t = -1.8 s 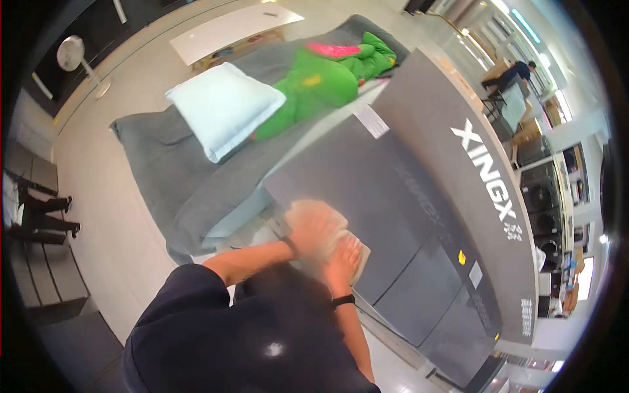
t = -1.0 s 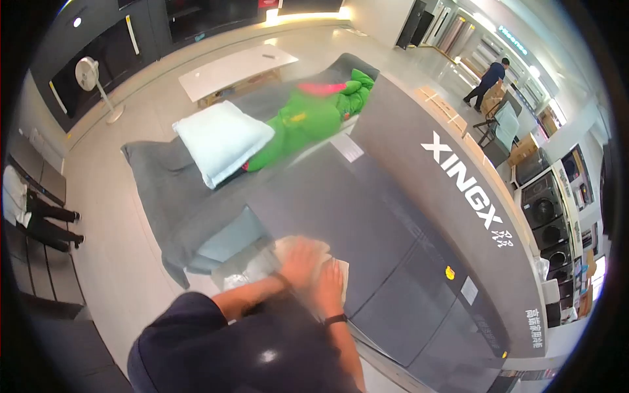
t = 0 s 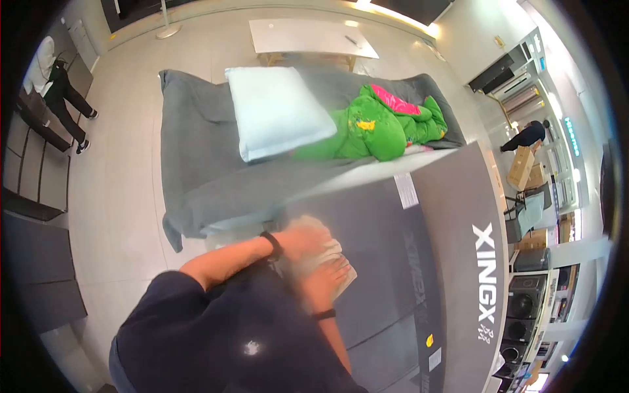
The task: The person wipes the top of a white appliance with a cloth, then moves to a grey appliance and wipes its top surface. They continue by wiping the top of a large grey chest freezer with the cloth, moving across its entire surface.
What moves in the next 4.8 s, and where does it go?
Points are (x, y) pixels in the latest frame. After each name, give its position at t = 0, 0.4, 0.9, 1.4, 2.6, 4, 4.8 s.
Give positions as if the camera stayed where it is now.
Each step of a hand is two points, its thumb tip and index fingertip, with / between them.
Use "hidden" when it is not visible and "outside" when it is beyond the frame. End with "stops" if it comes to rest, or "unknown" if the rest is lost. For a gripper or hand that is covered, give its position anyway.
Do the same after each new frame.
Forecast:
beige cleaning cloth: (318, 257) (312, 235) (350, 227) (337, 229) (384, 207) (378, 206) (384, 200)
left hand: (300, 257)/(328, 250) (313, 245)/(327, 228) (354, 230)/(366, 221) (328, 232)/(343, 220) (373, 215)/(388, 192) (363, 205)/(361, 182) (380, 208)/(386, 184)
right hand: (302, 273)/(332, 259) (297, 249)/(327, 235) (335, 235)/(365, 231) (326, 242)/(353, 226) (369, 213)/(393, 205) (367, 209)/(387, 205) (380, 209)/(398, 202)

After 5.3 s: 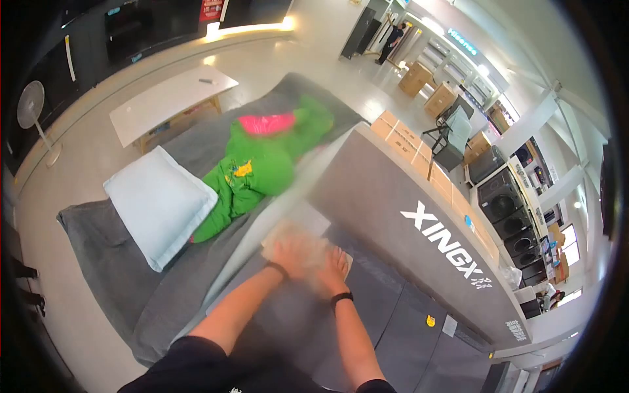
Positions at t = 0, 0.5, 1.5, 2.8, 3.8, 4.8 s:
beige cleaning cloth: (306, 253) (308, 250) (305, 245) (302, 249) (289, 262) (238, 317)
left hand: (305, 270)/(308, 246) (307, 272)/(307, 247) (307, 272)/(306, 247) (306, 273)/(306, 249) (288, 291)/(295, 267) outside
right hand: (313, 271)/(327, 250) (316, 260)/(327, 230) (318, 250)/(326, 228) (322, 259)/(328, 232) (305, 289)/(313, 266) (267, 349)/(280, 335)

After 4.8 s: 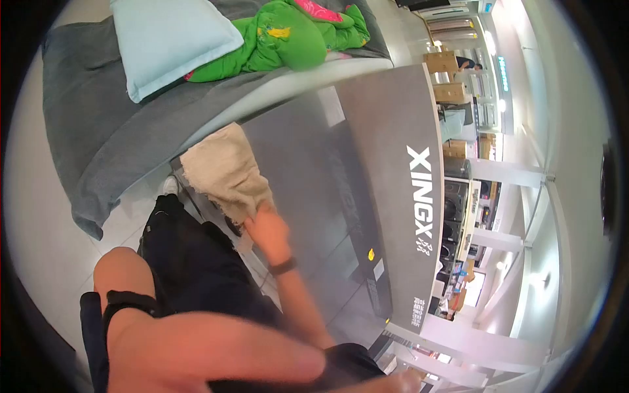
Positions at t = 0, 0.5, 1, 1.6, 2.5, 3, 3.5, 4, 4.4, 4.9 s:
beige cleaning cloth: (226, 173) (227, 173) (239, 176) (247, 203) (273, 252) (243, 197) (273, 174) (310, 146) (312, 144) (282, 186)
left hand: outside (297, 353)/(327, 345) (234, 186)/(254, 172) (232, 204)/(249, 186) (268, 263)/(283, 252) (233, 190)/(250, 179) (269, 168)/(285, 151) (308, 142)/(320, 129) (308, 137)/(322, 124) (274, 187)/(289, 165)
right hand: (248, 219)/(266, 206) (251, 213)/(267, 204) (240, 216)/(266, 200) (245, 238)/(275, 218) (270, 270)/(292, 263) (258, 211)/(275, 203) (276, 194)/(303, 191) (315, 162)/(335, 162) (322, 157)/(342, 157) (298, 198)/(317, 193)

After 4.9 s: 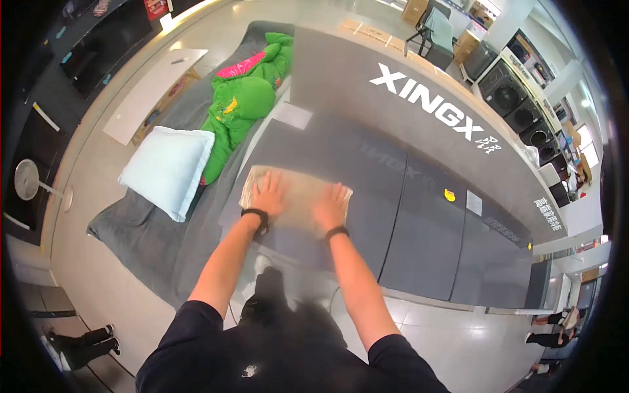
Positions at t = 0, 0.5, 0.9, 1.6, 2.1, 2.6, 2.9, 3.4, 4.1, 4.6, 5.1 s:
beige cleaning cloth: (296, 199) (326, 258) (330, 251) (339, 181) (341, 172) (339, 248) (342, 264) (356, 218) (365, 176) (366, 161) (369, 154)
left hand: (288, 204)/(289, 181) (319, 269)/(316, 244) (322, 255)/(322, 235) (333, 174)/(336, 159) (332, 166)/(334, 152) (332, 240)/(334, 221) (332, 266)/(333, 246) (352, 211)/(350, 193) (362, 169)/(362, 154) (363, 156)/(364, 142) unknown
right hand: (316, 199)/(332, 183) (346, 271)/(359, 255) (342, 251)/(366, 239) (354, 179)/(374, 170) (354, 173)/(372, 162) (355, 250)/(372, 235) (355, 277)/(371, 261) (366, 219)/(385, 208) unknown

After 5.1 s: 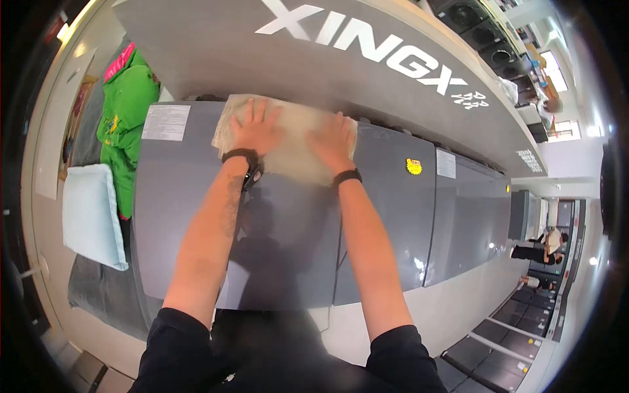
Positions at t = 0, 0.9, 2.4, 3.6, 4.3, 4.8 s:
beige cleaning cloth: (288, 138) (287, 140) (285, 300) (270, 165) (270, 146) (296, 246)
right hand: (309, 136)/(331, 115) (303, 138)/(326, 117) (300, 311)/(317, 288) (285, 168)/(307, 140) (285, 151)/(301, 122) (308, 254)/(317, 226)

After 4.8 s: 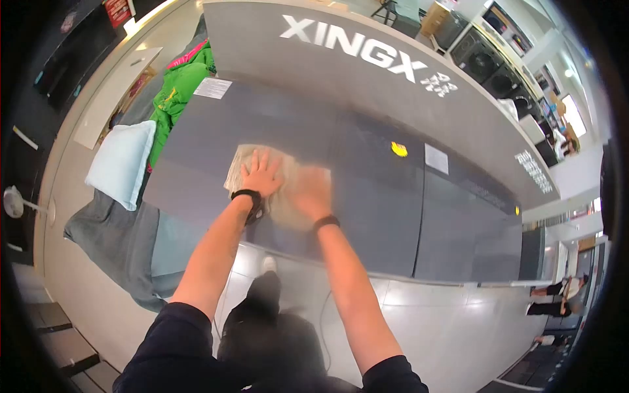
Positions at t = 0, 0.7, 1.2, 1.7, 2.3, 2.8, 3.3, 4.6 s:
beige cleaning cloth: (280, 184) (329, 249) (343, 194) (348, 143) (345, 141) (344, 212) (370, 264) (357, 225)
left hand: (282, 178)/(277, 157) (331, 254)/(325, 227) (348, 189)/(345, 168) (352, 137)/(351, 122) (352, 136)/(347, 121) (346, 210)/(337, 184) (409, 267)/(411, 257) unknown
right hand: (288, 189)/(302, 170) (340, 260)/(355, 238) (350, 199)/(363, 180) (352, 144)/(365, 130) (352, 137)/(363, 123) (361, 220)/(372, 199) (372, 256)/(382, 235) (378, 211)/(392, 196)

